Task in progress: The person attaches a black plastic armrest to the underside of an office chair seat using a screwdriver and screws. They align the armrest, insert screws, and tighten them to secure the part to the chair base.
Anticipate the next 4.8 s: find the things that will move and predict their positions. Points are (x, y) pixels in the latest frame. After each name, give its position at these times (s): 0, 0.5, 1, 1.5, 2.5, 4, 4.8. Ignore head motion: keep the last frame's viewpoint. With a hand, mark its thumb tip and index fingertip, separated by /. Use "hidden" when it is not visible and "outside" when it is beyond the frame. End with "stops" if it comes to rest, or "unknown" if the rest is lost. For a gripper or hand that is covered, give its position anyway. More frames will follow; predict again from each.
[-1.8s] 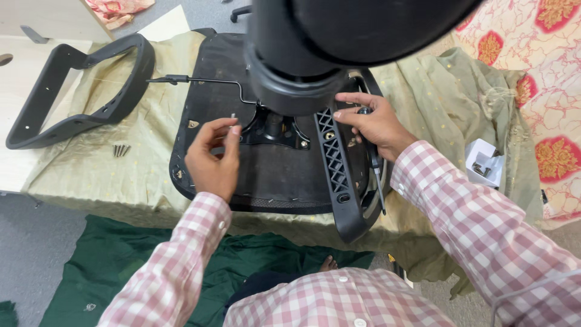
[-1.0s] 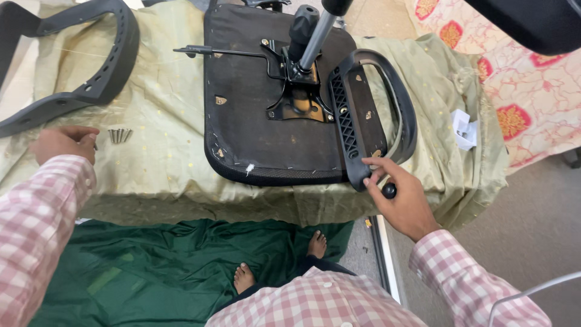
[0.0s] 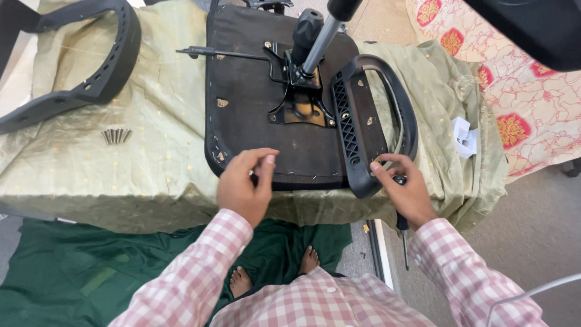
black plastic loop armrest: (352, 125) (370, 127) (363, 129) (287, 133) outside (115, 20) (115, 20)
black-handled screwdriver: (401, 216) (433, 239) (440, 246) (406, 241) (313, 255) (423, 46) (370, 56)
black wheeled chair base with gas lift: (490, 23) (490, 23) (490, 23) (490, 23) (490, 23) outside outside
silver mounting screw: (331, 122) (331, 122) (331, 122) (331, 122) (331, 122) hidden (321, 115)
left hand: (267, 160)/(270, 155) (384, 167)/(342, 169) (367, 171)/(333, 157) (269, 218)/(269, 199) (12, 94)/(18, 100) outside (341, 106)/(339, 100)
right hand: (373, 168)/(378, 161) (386, 193)/(379, 182) (431, 183)/(453, 179) (420, 180)/(394, 191) (322, 190)/(307, 196) (402, 25)/(400, 24) (377, 8)/(369, 42)

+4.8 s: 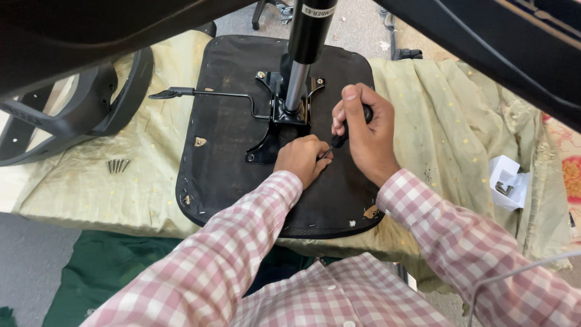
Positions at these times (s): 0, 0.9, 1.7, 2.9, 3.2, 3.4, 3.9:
black-handled screwdriver: (343, 134) (338, 121) (336, 125) (330, 118) (331, 119) (334, 120) (328, 121)
right hand: (352, 89)/(347, 118) (335, 106)/(360, 86) (338, 115)/(341, 98) (332, 93)/(341, 89) (341, 95)/(339, 90) (342, 93)/(341, 90) (336, 101)/(325, 92)

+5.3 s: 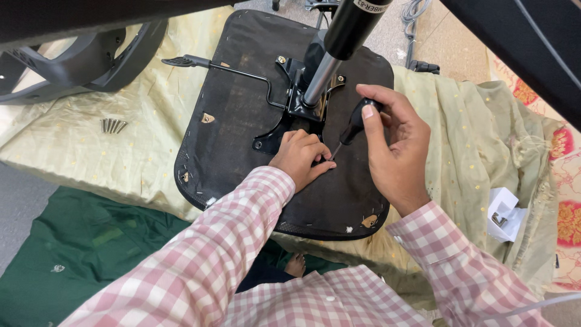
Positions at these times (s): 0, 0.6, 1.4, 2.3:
right hand: (366, 108)/(362, 94) (358, 103)/(362, 98) (365, 103)/(365, 92) (372, 102)/(372, 87)

